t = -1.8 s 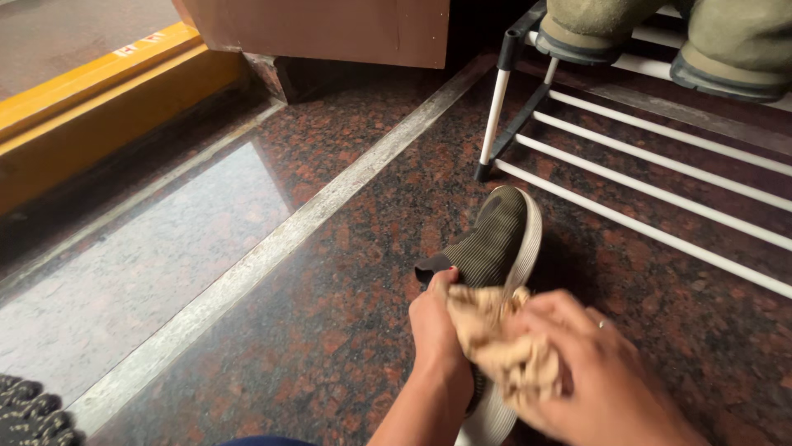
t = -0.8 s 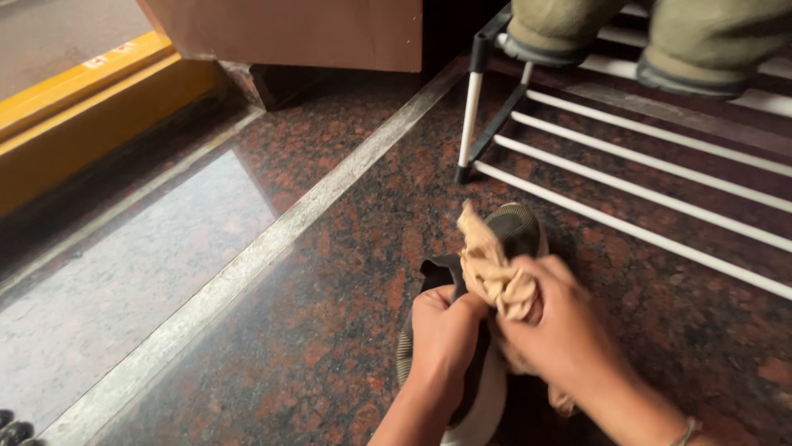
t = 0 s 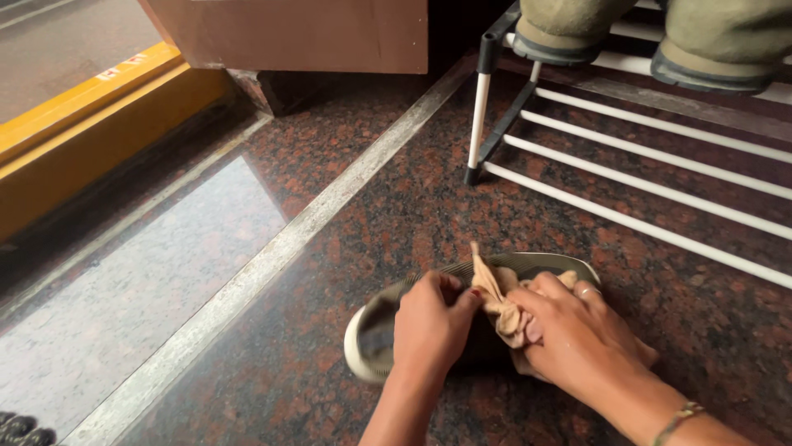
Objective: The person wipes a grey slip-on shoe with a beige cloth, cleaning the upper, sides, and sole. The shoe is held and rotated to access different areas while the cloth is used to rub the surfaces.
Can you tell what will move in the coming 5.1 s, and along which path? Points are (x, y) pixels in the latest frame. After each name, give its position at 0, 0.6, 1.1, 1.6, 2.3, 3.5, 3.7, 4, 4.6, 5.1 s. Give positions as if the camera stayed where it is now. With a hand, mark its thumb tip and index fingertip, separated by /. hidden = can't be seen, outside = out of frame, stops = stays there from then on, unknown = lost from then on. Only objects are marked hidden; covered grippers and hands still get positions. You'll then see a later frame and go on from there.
grey-green camouflage slip-on shoe: (470, 316) (450, 306) (448, 292) (465, 317) (473, 326) (478, 328) (483, 331) (487, 328) (466, 320) (463, 323)
beige cloth: (510, 310) (492, 282) (470, 284) (532, 330) (555, 327) (511, 239) (449, 237) (489, 225) (533, 345) (507, 292)
left hand: (472, 294)/(454, 292) (477, 319)/(455, 312) (434, 285)/(418, 282) (441, 290)/(433, 264) (441, 306)/(445, 279) (470, 305)/(458, 288) (462, 310)/(457, 298) (467, 304)/(458, 290) (447, 289)/(437, 287) (443, 282)/(429, 281)
right hand: (523, 353)/(507, 310) (485, 328)/(495, 273) (498, 342)/(471, 288) (544, 367)/(522, 315) (565, 337)/(593, 294) (508, 247)/(511, 217) (464, 243)/(453, 222) (496, 242)/(486, 222) (530, 369)/(535, 328) (498, 300)/(512, 277)

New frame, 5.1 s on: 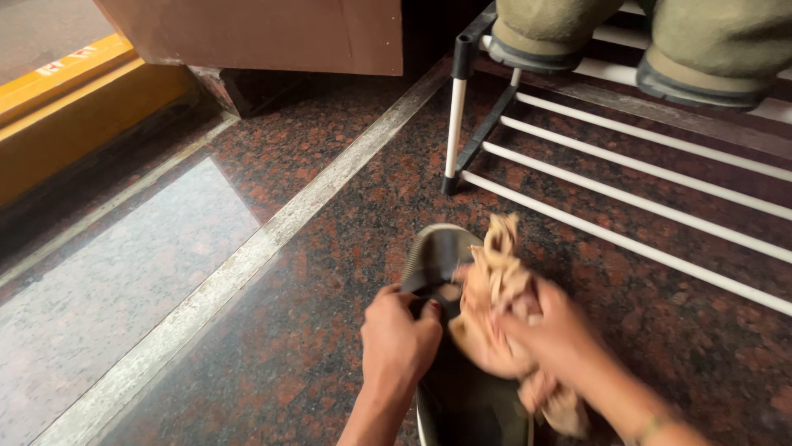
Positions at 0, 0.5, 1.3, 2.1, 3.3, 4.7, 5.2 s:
grey-green camouflage slip-on shoe: (455, 347) (420, 307) (446, 353) (496, 340) (480, 351) (422, 272) (465, 275)
beige cloth: (501, 310) (466, 355) (544, 338) (552, 334) (438, 264) (546, 292) (567, 383)
left hand: (434, 301)/(418, 298) (399, 294)/(401, 309) (471, 378)/(449, 358) (491, 309)/(500, 336) (431, 290)/(450, 316) (405, 258)/(426, 278) (465, 257)/(463, 284)
right hand: (492, 319)/(507, 293) (481, 427)/(493, 345) (558, 397)/(554, 316) (537, 364)/(563, 338) (438, 296)/(446, 249) (556, 311)/(538, 276) (576, 399)/(575, 343)

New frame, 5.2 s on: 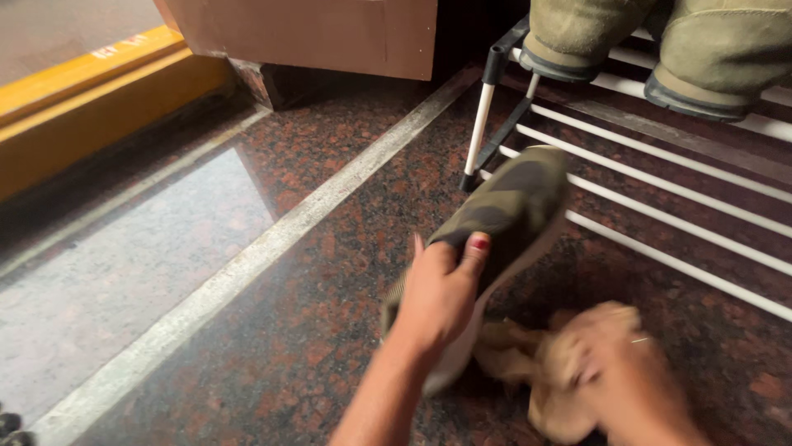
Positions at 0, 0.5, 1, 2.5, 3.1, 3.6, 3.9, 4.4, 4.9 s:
grey-green camouflage slip-on shoe: (483, 254) (471, 330) (503, 346) (542, 356) (536, 352) (521, 350) (514, 357) (503, 346) (527, 339)
beige cloth: (563, 365) (512, 317) (548, 302) (465, 261) (572, 304) (531, 282) (562, 331) (547, 314) (647, 299)
left hand: (485, 237)/(479, 264) (475, 372)/(487, 345) (512, 314)/(490, 329) (514, 386)/(512, 364) (508, 325)/(508, 309) (474, 378)/(468, 354) (472, 343)/(469, 351) (504, 372)/(498, 368) (521, 358)/(497, 356)
right hand: (570, 379)/(572, 331) (518, 373)/(507, 309) (552, 347)/(554, 291) (471, 281)/(444, 273) (572, 304)/(561, 293) (562, 301)/(532, 262) (622, 369)/(550, 332) (540, 355)/(521, 318) (647, 309)/(668, 280)

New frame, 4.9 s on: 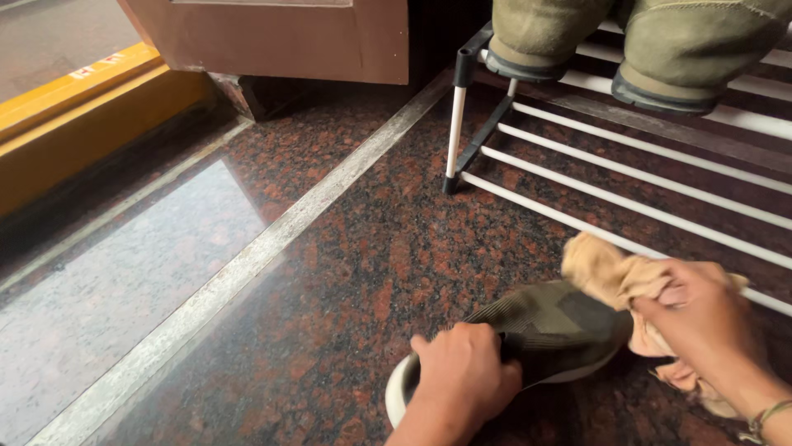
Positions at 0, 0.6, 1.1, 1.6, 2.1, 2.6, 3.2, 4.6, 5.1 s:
grey-green camouflage slip-on shoe: (514, 347) (516, 356) (495, 303) (481, 312) (478, 327) (490, 320) (503, 327) (516, 279) (429, 298)
beige cloth: (637, 297) (581, 290) (484, 347) (455, 279) (465, 260) (447, 278) (465, 282) (570, 389) (563, 344)
left hand: (509, 367)/(486, 365) (508, 328)/(502, 356) (445, 303)/(462, 311) (457, 289)/(454, 281) (442, 300)/(437, 313) (462, 300)/(455, 313) (484, 400)/(485, 349) (518, 341)/(510, 338) (505, 327)/(486, 311)
right hand: (638, 308)/(657, 277) (563, 290)/(575, 258) (495, 394)/(486, 336) (444, 315)/(452, 290) (469, 257)/(472, 228) (452, 306)/(456, 273) (479, 303)/(469, 276) (575, 407)/(565, 362) (564, 366)/(556, 319)

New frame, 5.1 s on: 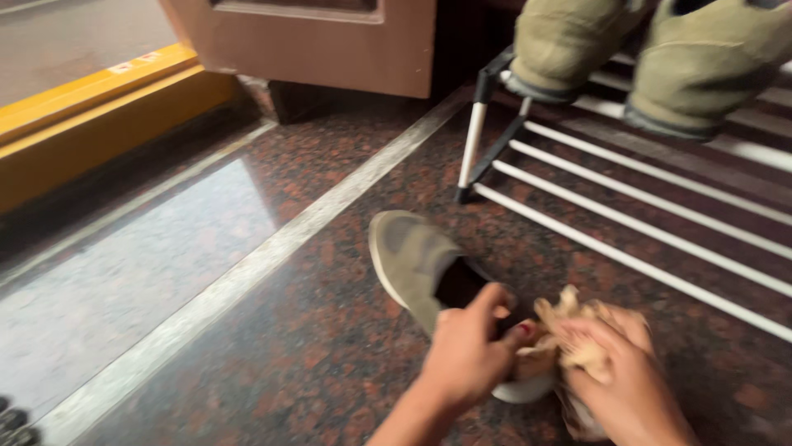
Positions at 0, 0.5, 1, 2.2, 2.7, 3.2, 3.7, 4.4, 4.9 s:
grey-green camouflage slip-on shoe: (452, 295) (465, 303) (444, 365) (487, 361) (462, 338) (461, 342) (481, 353) (484, 341) (468, 333)
beige cloth: (572, 347) (601, 329) (599, 326) (540, 337) (512, 360) (496, 324) (514, 324) (528, 381) (510, 369)
left hand: (522, 324)/(504, 310) (549, 322)/(523, 320) (531, 304)/(547, 303) (479, 302)/(469, 307) (426, 282)/(419, 288) (436, 278)/(438, 306) (455, 280)/(463, 300) (472, 307)/(447, 291) (486, 321)/(478, 302)
right hand: (573, 367)/(567, 323) (581, 367)/(590, 325) (581, 366)/(591, 334) (541, 344)/(547, 326) (517, 400)/(516, 355) (517, 385)/(483, 333) (530, 377)/(502, 337) (517, 416)/(505, 370) (481, 426)/(479, 363)

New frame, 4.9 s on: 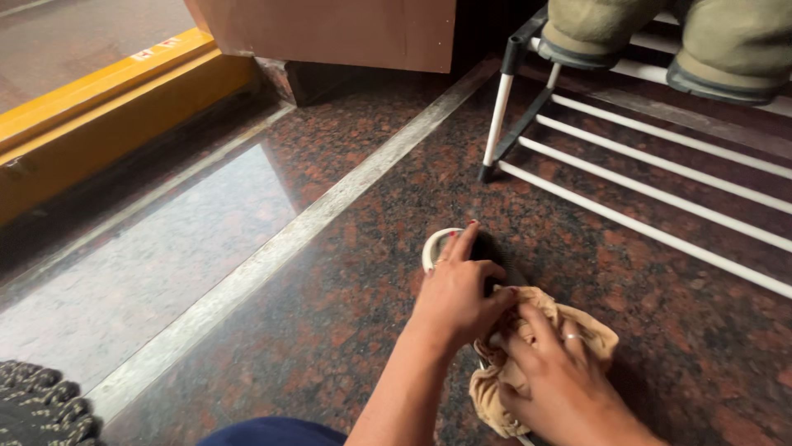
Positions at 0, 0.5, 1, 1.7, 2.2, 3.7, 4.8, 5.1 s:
grey-green camouflage slip-on shoe: (489, 310) (488, 293) (519, 318) (525, 325) (525, 323) (529, 330) (541, 321) (540, 326)
beige cloth: (532, 347) (540, 311) (652, 307) (699, 311) (615, 294) (610, 254) (571, 272) (549, 258)
left hand: (508, 298)/(499, 279) (495, 361)/(483, 292) (501, 342)/(475, 286) (518, 339)/(479, 343) (544, 351)/(515, 351) (540, 361)/(527, 360) (539, 282)/(558, 287) (521, 271)/(548, 275)
right hand: (502, 404)/(499, 341) (530, 367)/(514, 340) (645, 336)/(625, 301) (665, 340)/(658, 304) (618, 330)/(602, 297) (599, 278)/(592, 240) (580, 298)/(582, 273) (564, 300)/(543, 255)

